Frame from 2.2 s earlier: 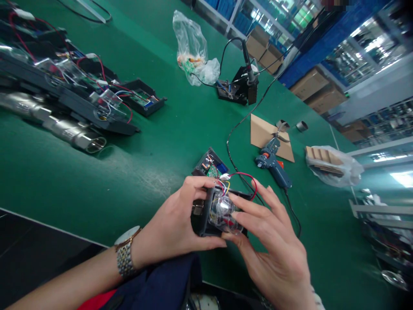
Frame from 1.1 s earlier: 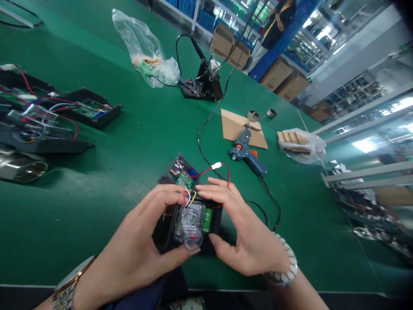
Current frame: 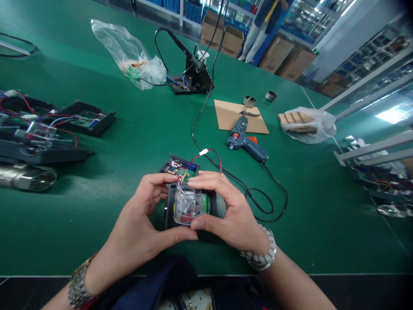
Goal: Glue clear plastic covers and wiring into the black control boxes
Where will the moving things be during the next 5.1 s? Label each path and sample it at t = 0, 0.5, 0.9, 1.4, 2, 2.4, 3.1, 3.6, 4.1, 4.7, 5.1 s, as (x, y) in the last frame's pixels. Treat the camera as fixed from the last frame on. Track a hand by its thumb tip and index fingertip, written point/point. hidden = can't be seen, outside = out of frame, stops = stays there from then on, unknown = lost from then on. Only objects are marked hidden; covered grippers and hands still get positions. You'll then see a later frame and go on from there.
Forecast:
black control box with wired circuit-board lid: (192, 208) (188, 208) (191, 214) (191, 214) (191, 214) (188, 216) (177, 211) (186, 205) (187, 206) (186, 200) (190, 201)
clear plastic cover: (190, 205) (186, 200) (191, 195) (193, 196) (197, 205) (192, 215) (190, 217) (190, 211) (192, 214) (190, 197) (192, 191)
left hand: (195, 231)/(177, 181) (192, 216)/(178, 182) (188, 193)/(181, 181) (187, 186)/(182, 183) (189, 194)/(188, 188) (185, 197)/(191, 190) (184, 194)/(186, 196) (186, 188)/(197, 189) (186, 192)/(188, 195) (184, 183)/(182, 187) (186, 183)/(184, 182)
right hand: (188, 222)/(190, 190) (189, 197)/(194, 190) (192, 183)/(195, 184) (191, 180)/(196, 185) (204, 184)/(199, 189) (193, 176)/(179, 185) (188, 184)/(198, 187) (197, 174)/(191, 176) (195, 185)/(201, 186) (184, 162)/(193, 171) (198, 167)/(192, 158)

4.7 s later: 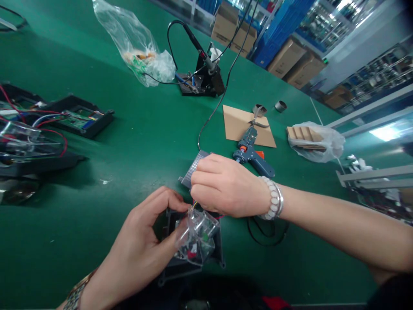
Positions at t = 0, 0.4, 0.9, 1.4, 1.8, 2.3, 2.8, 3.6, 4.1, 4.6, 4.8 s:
black control box with wired circuit-board lid: (192, 241) (195, 237) (192, 246) (188, 250) (186, 253) (184, 256) (191, 254) stops
clear plastic cover: (196, 235) (197, 223) (194, 246) (188, 258) (183, 259) (178, 261) (187, 256) (188, 252) (192, 250) stops
left hand: (189, 215)/(187, 220) (191, 212)/(188, 210) (180, 248)/(187, 208) (176, 265)/(177, 201) (191, 282)/(182, 223) (197, 286)/(187, 227) (196, 273)/(191, 231) (196, 267)/(195, 221) (195, 269)/(191, 223) (195, 272)/(192, 226) (195, 272)/(193, 226)
right hand: (192, 193)/(201, 199) (212, 209)/(206, 196) (198, 256)/(201, 237) (200, 271)/(195, 262) (199, 272)/(183, 270) (195, 273)/(177, 274) (200, 230)/(187, 228) (185, 221)/(172, 219) (196, 205)/(189, 209) (198, 199)/(189, 207) (203, 203)/(191, 207)

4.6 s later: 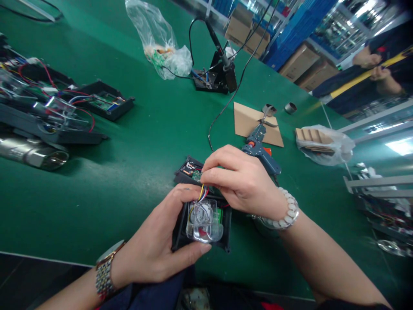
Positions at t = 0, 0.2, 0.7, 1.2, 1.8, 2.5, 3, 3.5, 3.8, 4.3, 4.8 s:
clear plastic cover: (204, 221) (203, 220) (204, 220) (211, 217) (213, 218) (215, 221) (223, 204) (222, 192) (221, 186) (222, 194) (222, 194)
left hand: (205, 240)/(206, 197) (205, 240)/(207, 198) (205, 238)/(208, 196) (206, 237)/(205, 193) (200, 226)/(209, 195) (210, 235)/(213, 198) (221, 189)/(217, 204) (227, 192)/(231, 201) (223, 187)/(229, 187) (219, 194)/(217, 202) (218, 195)/(216, 201)
right hand: (212, 175)/(203, 183) (218, 177)/(207, 180) (209, 242)/(215, 224) (217, 226)/(220, 215) (224, 224)/(223, 215) (227, 221)/(227, 214) (242, 232)/(239, 234) (220, 209)/(212, 201) (218, 203)/(211, 200) (217, 215)/(212, 211) (222, 215)/(215, 211)

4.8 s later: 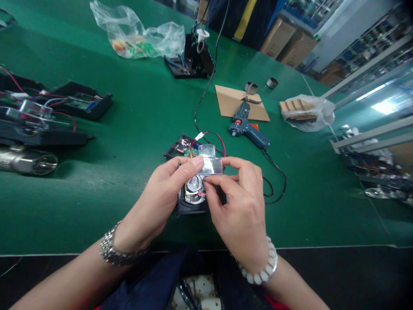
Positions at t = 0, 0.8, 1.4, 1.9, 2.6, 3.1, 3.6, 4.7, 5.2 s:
black control box with wired circuit-board lid: (199, 192) (199, 192) (199, 192) (199, 192) (199, 192) (199, 192) (202, 193) (201, 198) (200, 204)
clear plastic cover: (209, 162) (208, 164) (208, 166) (207, 160) (206, 159) (205, 160) (207, 170) (201, 189) (200, 203)
left hand: (203, 160)/(205, 169) (201, 160)/(204, 169) (201, 164)/(207, 165) (203, 162)/(207, 161) (205, 162)/(206, 166) (202, 161)/(209, 163) (201, 193)/(200, 165) (191, 188)/(194, 170) (195, 225)/(182, 169)
right hand: (213, 181)/(207, 180) (210, 184)/(203, 180) (208, 186)/(200, 180) (201, 181)/(201, 179) (204, 178)/(204, 182) (206, 180)/(210, 180) (203, 178)/(202, 164) (194, 193)/(198, 175) (197, 219)/(200, 207)

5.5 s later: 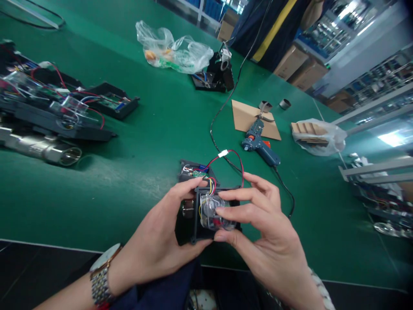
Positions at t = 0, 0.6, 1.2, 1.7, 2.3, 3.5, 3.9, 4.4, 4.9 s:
black control box with wired circuit-board lid: (214, 214) (213, 213) (215, 214) (215, 215) (215, 215) (217, 220) (216, 222) (215, 219) (215, 203)
clear plastic cover: (217, 213) (213, 210) (214, 213) (214, 213) (214, 212) (214, 233) (217, 238) (216, 237) (213, 204)
left hand: (207, 231)/(203, 182) (214, 234)/(211, 190) (213, 224)/(214, 193) (215, 225)/(213, 192) (214, 226)/(212, 191) (204, 239)/(207, 208) (199, 230)/(188, 219) (213, 229)/(206, 211) (219, 194)/(210, 189)
right hand: (217, 225)/(219, 218) (219, 220)/(215, 216) (227, 184)/(215, 183) (214, 184)/(211, 192) (221, 182)/(214, 189) (215, 219)/(225, 209) (215, 228)/(226, 213) (215, 223)/(227, 213) (215, 199)/(209, 193)

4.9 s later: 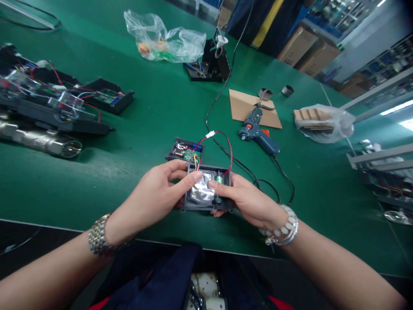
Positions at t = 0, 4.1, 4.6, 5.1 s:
black control box with wired circuit-board lid: (207, 189) (408, 189) hidden hidden
black control box with wired circuit-board lid: (68, 119) hidden (25, 118) (134, 160)
right hand: (203, 183)/(201, 179) outside unknown

